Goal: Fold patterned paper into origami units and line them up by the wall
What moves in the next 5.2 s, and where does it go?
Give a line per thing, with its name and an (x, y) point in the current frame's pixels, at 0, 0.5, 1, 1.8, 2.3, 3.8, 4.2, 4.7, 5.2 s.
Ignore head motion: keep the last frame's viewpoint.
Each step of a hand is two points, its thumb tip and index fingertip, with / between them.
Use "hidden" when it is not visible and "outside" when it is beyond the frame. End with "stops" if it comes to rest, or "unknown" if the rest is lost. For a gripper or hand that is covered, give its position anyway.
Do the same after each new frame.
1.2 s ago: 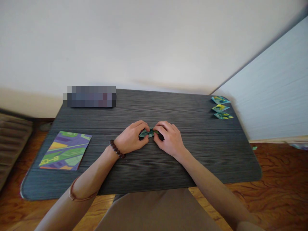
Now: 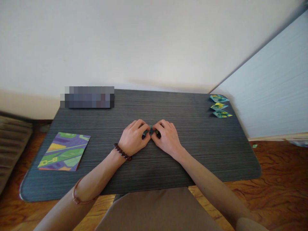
left hand: (148, 132)/(150, 131) (147, 132)/(150, 131) (147, 133)/(150, 129) (146, 132)/(146, 130) (145, 132)/(148, 130) (141, 129)/(142, 127) (142, 128)/(142, 125) (146, 135)/(150, 123) (149, 136)/(150, 123)
right hand: (155, 132)/(153, 131) (155, 133)/(153, 131) (155, 132)/(153, 130) (156, 133)/(156, 129) (156, 133)/(156, 131) (157, 134)/(154, 128) (159, 130)/(157, 128) (163, 123)/(161, 129) (161, 127)/(162, 134)

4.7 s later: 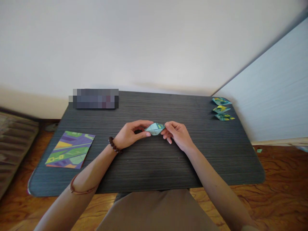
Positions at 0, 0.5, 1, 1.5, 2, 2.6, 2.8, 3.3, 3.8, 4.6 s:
green patterned origami boat: (155, 129) (156, 128) (155, 125) (155, 125) (153, 129) (155, 127) (155, 129) (168, 127) (220, 127) (227, 127)
left hand: (149, 136)/(152, 124) (152, 137)/(153, 124) (151, 135)/(152, 123) (147, 130)/(145, 124) (148, 132)/(146, 128) (147, 130)/(147, 129) (147, 130)/(148, 129) (151, 130)/(151, 124) (160, 132)/(161, 127) (161, 135)/(163, 123)
right hand: (166, 124)/(164, 130) (163, 128)/(164, 135) (165, 125)/(163, 124) (164, 127)/(161, 126) (163, 132)/(157, 128) (166, 130)/(164, 125) (167, 127)/(165, 124) (178, 124)/(176, 121) (233, 129)/(231, 125) (232, 133)/(236, 129)

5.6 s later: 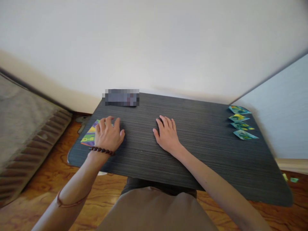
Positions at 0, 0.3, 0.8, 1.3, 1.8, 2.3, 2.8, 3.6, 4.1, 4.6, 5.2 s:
purple and green patterned paper: (91, 135) (94, 132) (98, 123) (116, 124) (140, 126) (147, 124) (150, 123) (151, 124) (152, 124) (151, 124) (148, 124)
orange paper sheet: hidden hidden hidden hidden (137, 145) (137, 128) (141, 133) (138, 121) (135, 122) (130, 124) (121, 127)
left hand: (124, 129)/(120, 119) (116, 130)/(115, 131) (112, 127)/(111, 124) (110, 126)/(108, 126) (143, 133)/(152, 132) (152, 139)/(158, 138) (145, 133)/(146, 118) (149, 132)/(151, 123) (149, 132)/(152, 125) (145, 132)/(146, 122) (129, 132)/(132, 124)

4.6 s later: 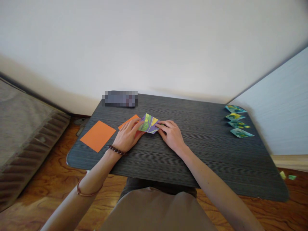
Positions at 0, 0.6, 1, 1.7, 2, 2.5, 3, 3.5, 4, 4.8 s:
purple and green patterned paper: (149, 124) (147, 124) (152, 121) (161, 122) (162, 121) (168, 121) (169, 121) (169, 124) (168, 126) (167, 123)
orange paper sheet: (128, 124) (119, 127) (118, 130) stops
left hand: (143, 132)/(145, 122) (127, 133)/(130, 125) (145, 126)/(150, 121) (157, 125)/(162, 122) (158, 126)/(163, 123) (165, 128)/(170, 126) (164, 121)/(159, 104) (165, 120)/(165, 118) (162, 117)/(166, 118) (165, 120)/(166, 117)
right hand: (159, 130)/(155, 125) (159, 130)/(154, 126) (163, 127)/(158, 123) (170, 125)/(165, 121) (172, 124)/(167, 120) (179, 120)/(172, 116) (179, 120)/(182, 109) (177, 123)/(174, 121) (180, 123)/(172, 120) (174, 126)/(173, 117)

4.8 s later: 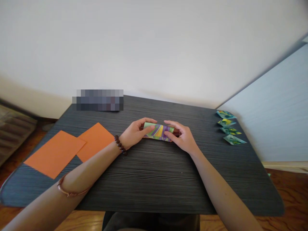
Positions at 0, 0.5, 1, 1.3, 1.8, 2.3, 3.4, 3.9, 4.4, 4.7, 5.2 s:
purple and green patterned paper: (158, 132) (159, 131) (158, 131) (158, 131) (158, 132) (158, 131) (163, 141) (165, 145) (163, 145) (162, 144) (161, 142)
left hand: (156, 128)/(158, 124) (155, 127)/(157, 125) (155, 127)/(155, 122) (155, 128)/(155, 124) (156, 129)/(156, 125) (154, 127)/(157, 125) (158, 133)/(159, 133) (160, 136)/(161, 136) stops
right hand: (167, 135)/(165, 124) (166, 135)/(165, 126) (166, 132)/(164, 127) (166, 134)/(164, 128) (166, 134)/(165, 128) (166, 135)/(164, 128) (166, 136)/(165, 133) (165, 137)/(163, 138) (170, 138)/(170, 140) (172, 139)/(174, 142) (173, 138)/(174, 141)

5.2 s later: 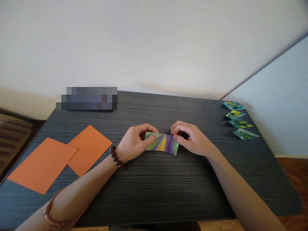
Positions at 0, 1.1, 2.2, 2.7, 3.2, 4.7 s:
purple and green patterned paper: (162, 143) (160, 151) (160, 150) (152, 145) (155, 147) (151, 139)
left hand: (158, 137)/(160, 134) (157, 143)/(160, 144) (146, 135)/(151, 135) (152, 136)/(152, 140) (155, 138)/(155, 143) (150, 133)/(149, 138)
right hand: (176, 137)/(177, 141) (172, 143)/(173, 146) (174, 143)/(176, 145) (173, 141)/(175, 144) (165, 141)/(165, 145) (177, 133)/(173, 137)

